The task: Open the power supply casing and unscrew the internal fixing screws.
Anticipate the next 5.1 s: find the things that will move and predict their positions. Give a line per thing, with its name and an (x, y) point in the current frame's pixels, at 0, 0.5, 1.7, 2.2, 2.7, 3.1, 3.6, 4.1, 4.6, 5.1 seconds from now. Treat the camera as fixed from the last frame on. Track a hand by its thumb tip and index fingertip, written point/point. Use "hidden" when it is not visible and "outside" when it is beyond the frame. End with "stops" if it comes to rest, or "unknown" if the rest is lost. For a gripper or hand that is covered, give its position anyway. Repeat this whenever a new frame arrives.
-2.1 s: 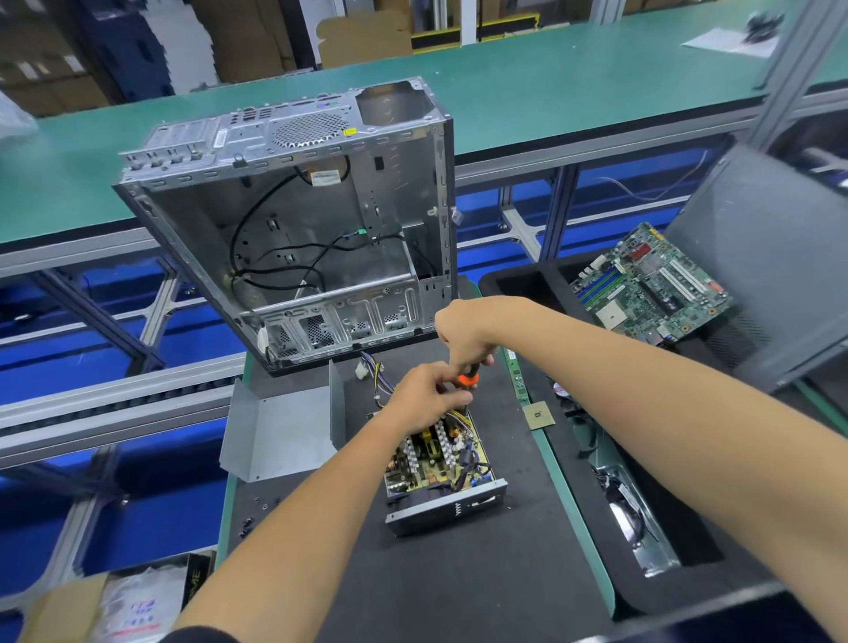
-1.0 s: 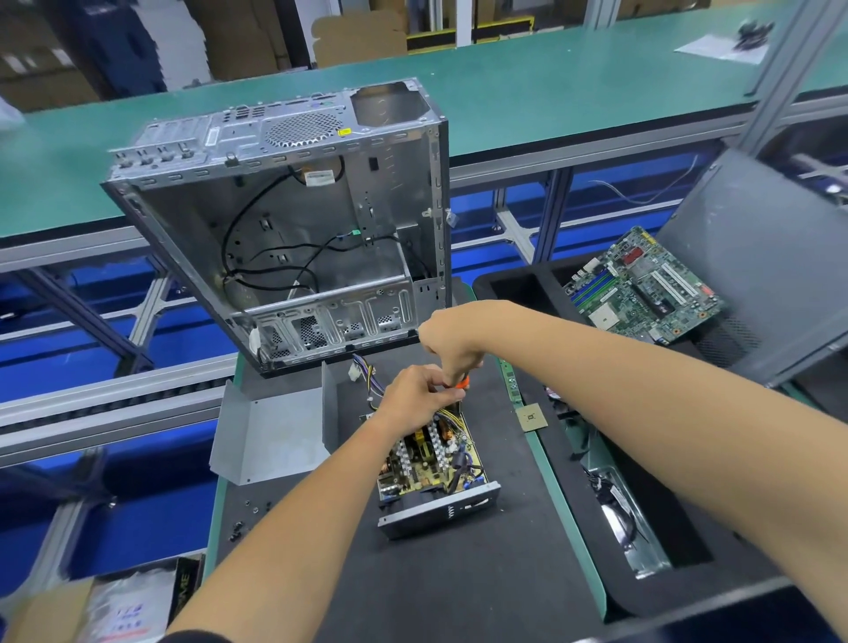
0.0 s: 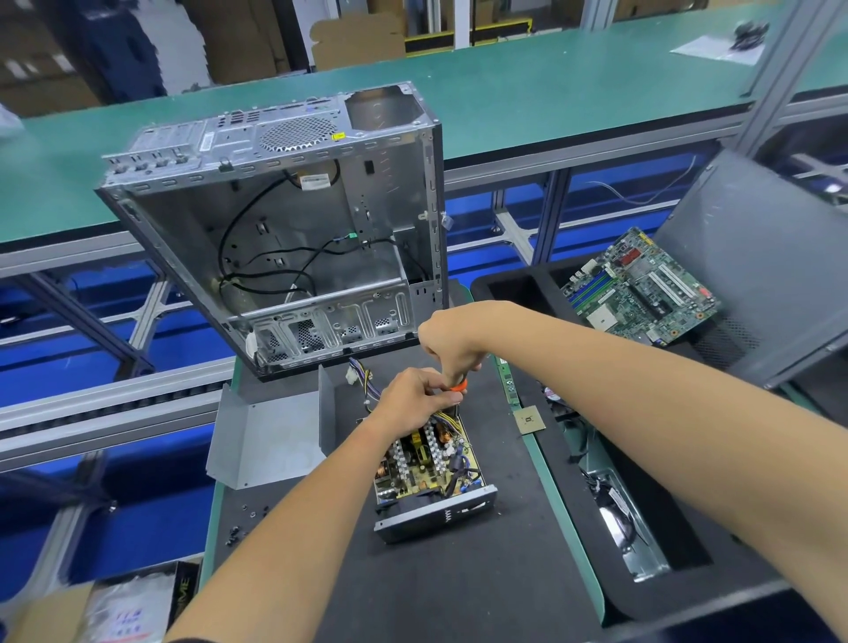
left hand: (465, 393)/(469, 391) (465, 397)/(471, 394) (465, 394)/(471, 391) (465, 394)/(473, 387) (460, 399)/(468, 393) (458, 398)/(466, 396) (456, 402)/(460, 400) (451, 397)/(449, 393) (454, 396)/(458, 385) (434, 400)/(452, 394)
right hand: (452, 375)/(458, 365) (443, 374)/(455, 365) (447, 376)/(456, 362) (455, 368)/(463, 365) (445, 377)/(461, 377) (447, 350)/(465, 368) (447, 381)/(461, 370) (435, 376)/(446, 370) (433, 348)/(441, 347) (433, 360)/(442, 344)

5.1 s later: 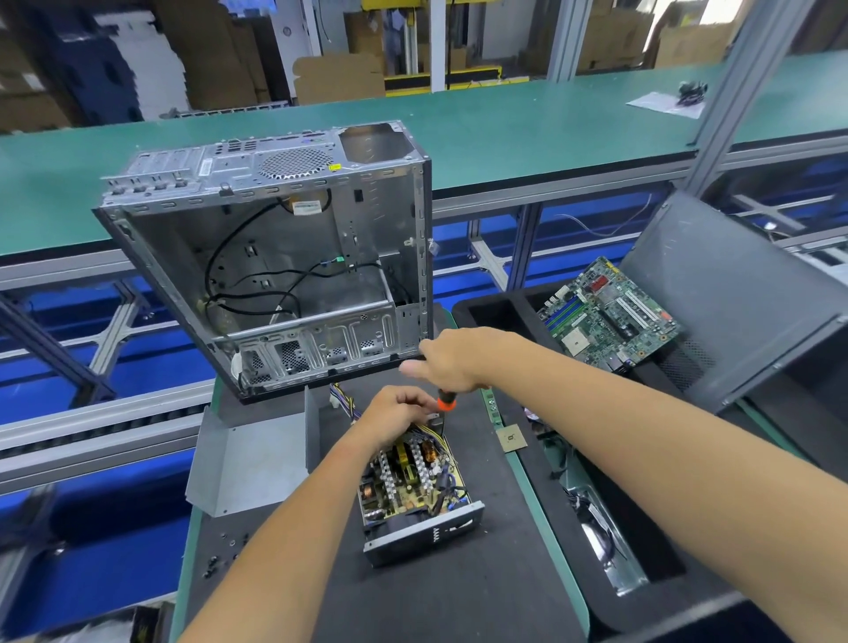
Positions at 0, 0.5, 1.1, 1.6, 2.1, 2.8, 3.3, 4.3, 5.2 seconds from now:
orange and black screwdriver: (445, 403) (444, 404) (446, 404) (443, 404) (443, 405) (450, 403) (453, 399) (471, 369) (373, 396)
left hand: (421, 419)/(439, 412) (419, 417)/(437, 413) (415, 417)/(439, 414) (417, 417)/(437, 413) (415, 418)/(437, 413) (413, 419)/(436, 414) (411, 420)/(437, 414) (438, 430)/(435, 432) (280, 437)/(288, 443)
right hand: (422, 378)/(430, 363) (425, 374)/(433, 367) (434, 376)/(435, 367) (425, 371)/(431, 368) (433, 382)/(429, 369) (436, 374)/(452, 374) (454, 385)/(456, 372) (476, 334)/(496, 334) (393, 391)/(398, 395)

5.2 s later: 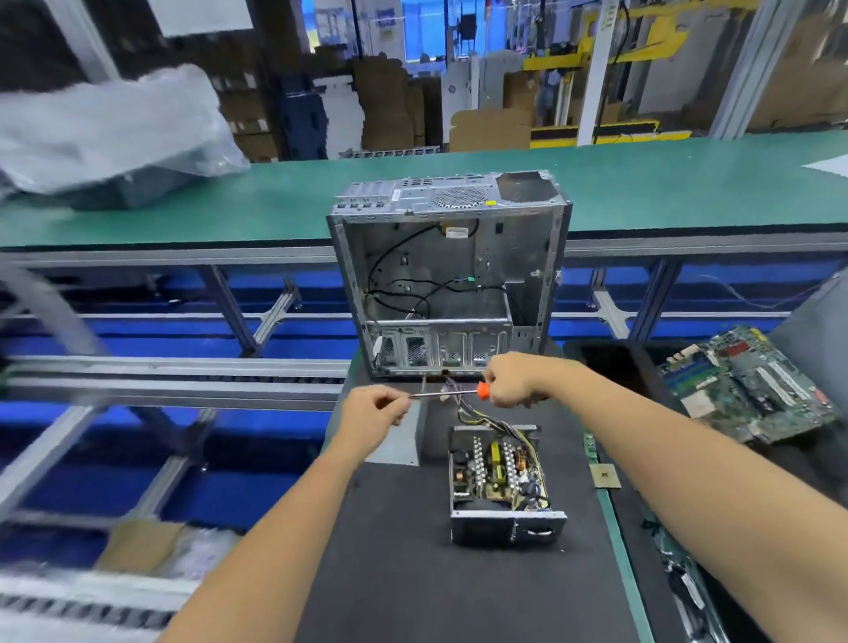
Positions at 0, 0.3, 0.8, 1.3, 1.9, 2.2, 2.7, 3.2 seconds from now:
orange and black screwdriver: (482, 390) (430, 406) (412, 443) (441, 432) (480, 433) (476, 435) (458, 441) (464, 441)
left hand: (403, 404)/(408, 409) (347, 467)/(358, 469) (359, 490)/(365, 491) (387, 481)/(387, 484) (463, 472)/(454, 471) (463, 478)/(455, 481) (461, 494)/(454, 497) (468, 485)/(462, 491)
right hand: (500, 390)/(503, 395) (450, 410)/(452, 412) (427, 451)/(434, 452) (465, 436)/(467, 437) (489, 431)/(488, 421) (472, 428)/(474, 412) (448, 431)/(456, 418) (455, 433)/(460, 420)

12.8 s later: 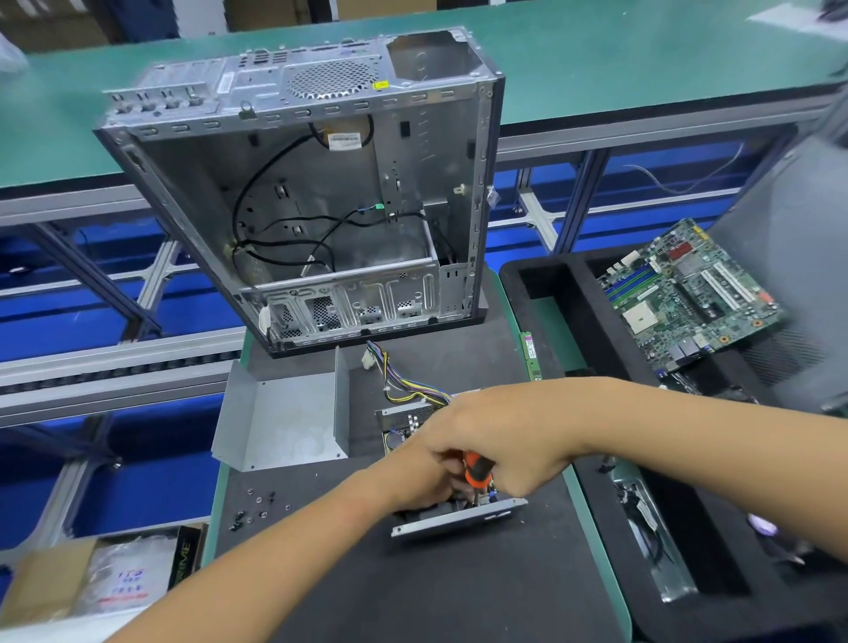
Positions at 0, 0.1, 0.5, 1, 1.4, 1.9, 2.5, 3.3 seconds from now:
orange and black screwdriver: hidden (471, 464) (477, 476) (482, 473) (480, 471) (481, 464) (503, 469) (510, 477)

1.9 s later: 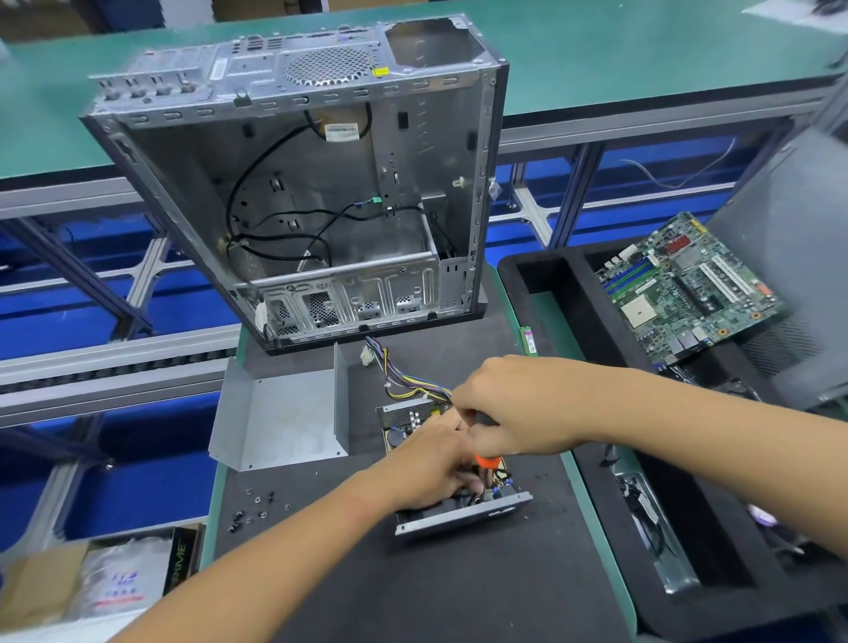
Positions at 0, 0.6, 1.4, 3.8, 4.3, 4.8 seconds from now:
orange and black screwdriver: (488, 460) (509, 464) (517, 473) hidden (518, 481) (531, 471)
left hand: (467, 475)/(483, 474) (481, 477)/(494, 489) (475, 469)/(490, 481) unknown
right hand: (474, 430)/(484, 422) (497, 435)/(512, 427) (514, 449)/(526, 437) unknown

